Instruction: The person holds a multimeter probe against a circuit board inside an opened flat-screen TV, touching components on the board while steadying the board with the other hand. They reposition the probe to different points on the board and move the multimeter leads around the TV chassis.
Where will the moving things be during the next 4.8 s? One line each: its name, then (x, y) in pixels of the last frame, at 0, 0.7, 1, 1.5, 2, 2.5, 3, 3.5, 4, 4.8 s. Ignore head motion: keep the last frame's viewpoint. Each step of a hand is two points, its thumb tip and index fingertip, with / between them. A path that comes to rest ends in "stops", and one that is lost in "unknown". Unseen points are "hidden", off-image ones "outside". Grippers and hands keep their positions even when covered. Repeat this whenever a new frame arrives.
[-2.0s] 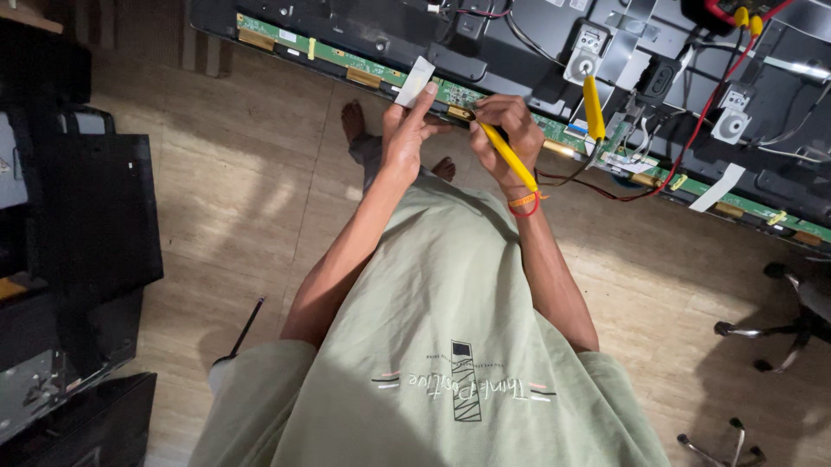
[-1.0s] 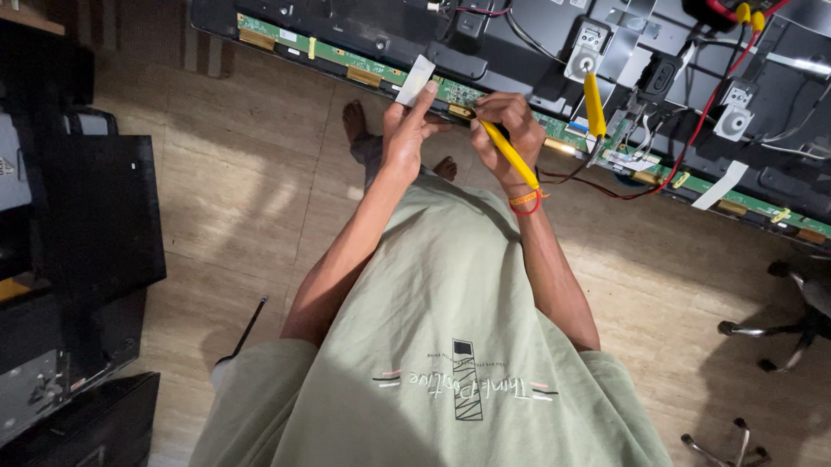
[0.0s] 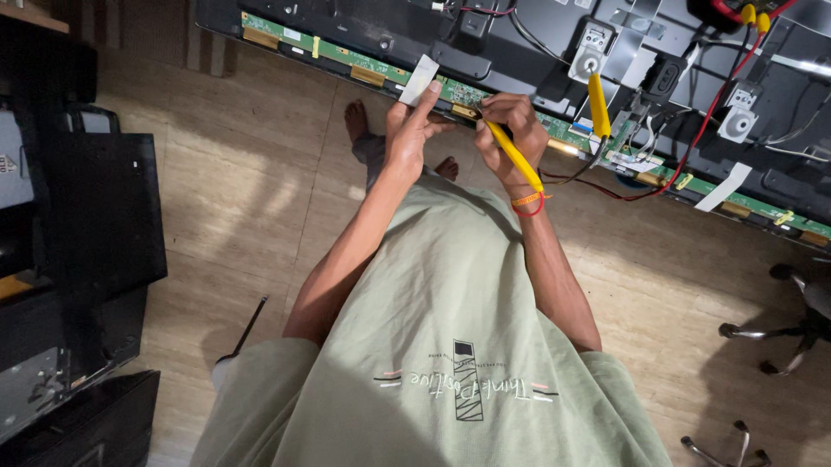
yellow multimeter probe with red lead: (514, 156) (513, 157) (513, 160) (509, 158) (508, 160) (507, 162) (506, 162) (507, 162) (532, 164) (533, 166)
right hand: (481, 121)/(491, 120) (481, 124)/(491, 121) (479, 127)/(489, 126) (472, 127)/(482, 125) (472, 130)/(484, 129) (472, 131)/(482, 129) (470, 132)/(481, 129) (470, 131)/(482, 130) (494, 129)/(508, 129) (495, 131)/(507, 130)

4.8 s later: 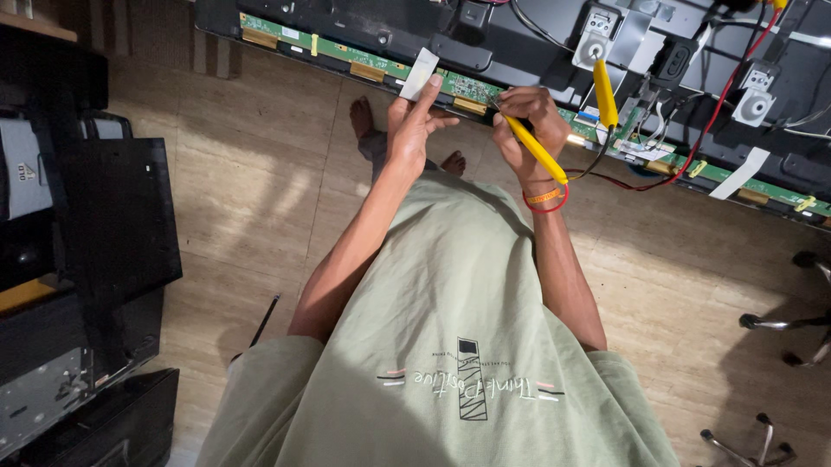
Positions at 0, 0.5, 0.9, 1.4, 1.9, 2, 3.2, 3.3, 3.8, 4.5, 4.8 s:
yellow multimeter probe with red lead: (536, 149) (538, 147) (536, 148) (533, 153) (540, 161) (542, 163) (550, 162) (551, 162) (554, 169) stops
right hand: (495, 114)/(508, 113) (495, 111)/(510, 110) (495, 110)/(509, 109) (493, 114)/(506, 115) (506, 125)/(517, 124) (508, 126)/(515, 124) (510, 128)/(517, 126) (511, 128)/(518, 126) (513, 130)/(521, 133) (522, 135)/(529, 132) (524, 134)/(531, 132)

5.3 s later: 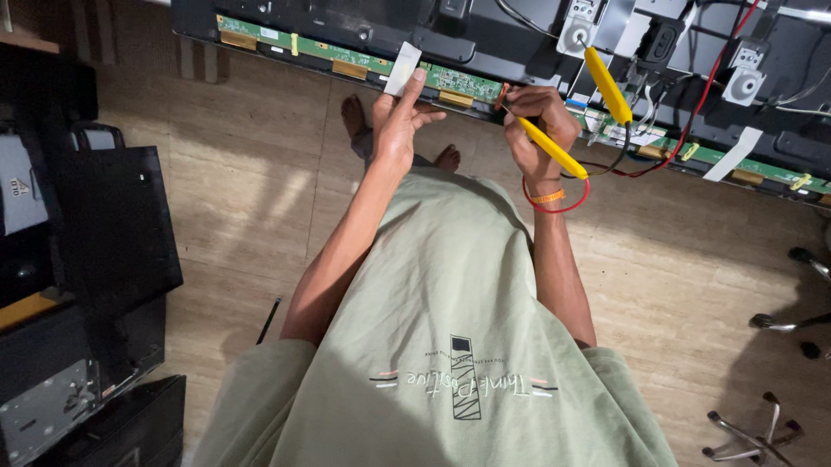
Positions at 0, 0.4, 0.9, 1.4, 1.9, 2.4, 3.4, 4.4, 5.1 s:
yellow multimeter probe with red lead: (552, 148) (559, 150) (575, 180) (576, 174) (561, 179) (484, 201) (433, 191) (445, 191) (446, 192)
white flat ribbon cable with blue tip: (640, 135) (640, 135) (640, 135) (640, 135) (640, 135) (640, 135) (624, 135) (622, 139) (620, 142)
left hand: (419, 77)/(426, 77) (417, 77)/(423, 77) (412, 74)/(419, 72) (422, 78)/(426, 75) (427, 129)/(426, 132) (468, 143)/(485, 142) (426, 138)/(437, 149) (442, 138)/(451, 149) (443, 140)/(452, 150)
right hand: (512, 114)/(519, 111) (516, 114)/(523, 113) (550, 134)/(557, 138) (547, 129)/(555, 132) (526, 142)/(536, 139) (487, 191)/(482, 156) (654, 139)/(659, 137) (654, 143)/(663, 137) (649, 149)/(654, 139)

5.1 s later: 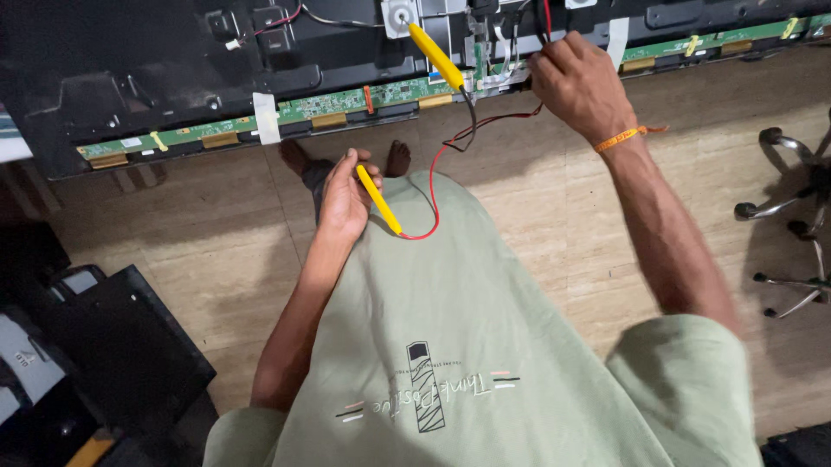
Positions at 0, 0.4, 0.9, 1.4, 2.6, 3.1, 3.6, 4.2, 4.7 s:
right hand: (537, 72)/(536, 60) (533, 77)/(537, 61) (524, 85)/(524, 78) (519, 80)/(519, 66) (527, 98)/(531, 82) (527, 100)/(536, 82) (525, 88)/(537, 85) (521, 103)/(544, 82) (520, 109)/(543, 89)

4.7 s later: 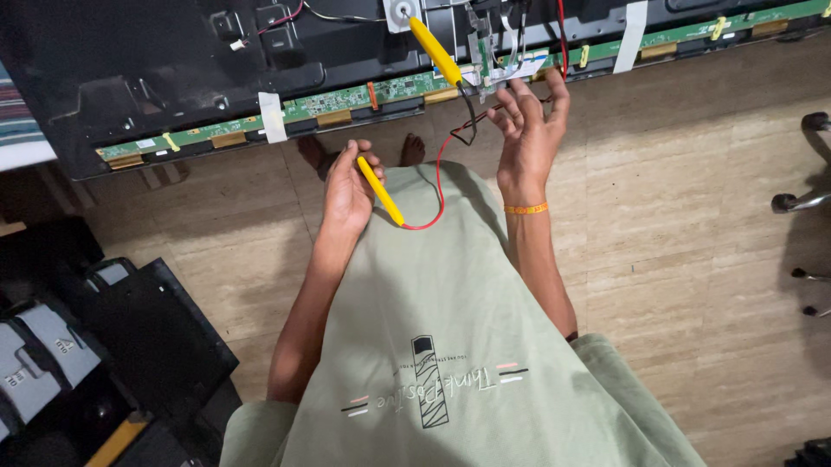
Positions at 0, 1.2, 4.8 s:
yellow multimeter probe with red lead: (380, 191) (378, 195) outside
left hand: (350, 144)/(365, 148) (345, 150)/(362, 154) (328, 171)/(349, 177)
right hand: (525, 93)/(551, 72) (536, 81)/(559, 73) outside

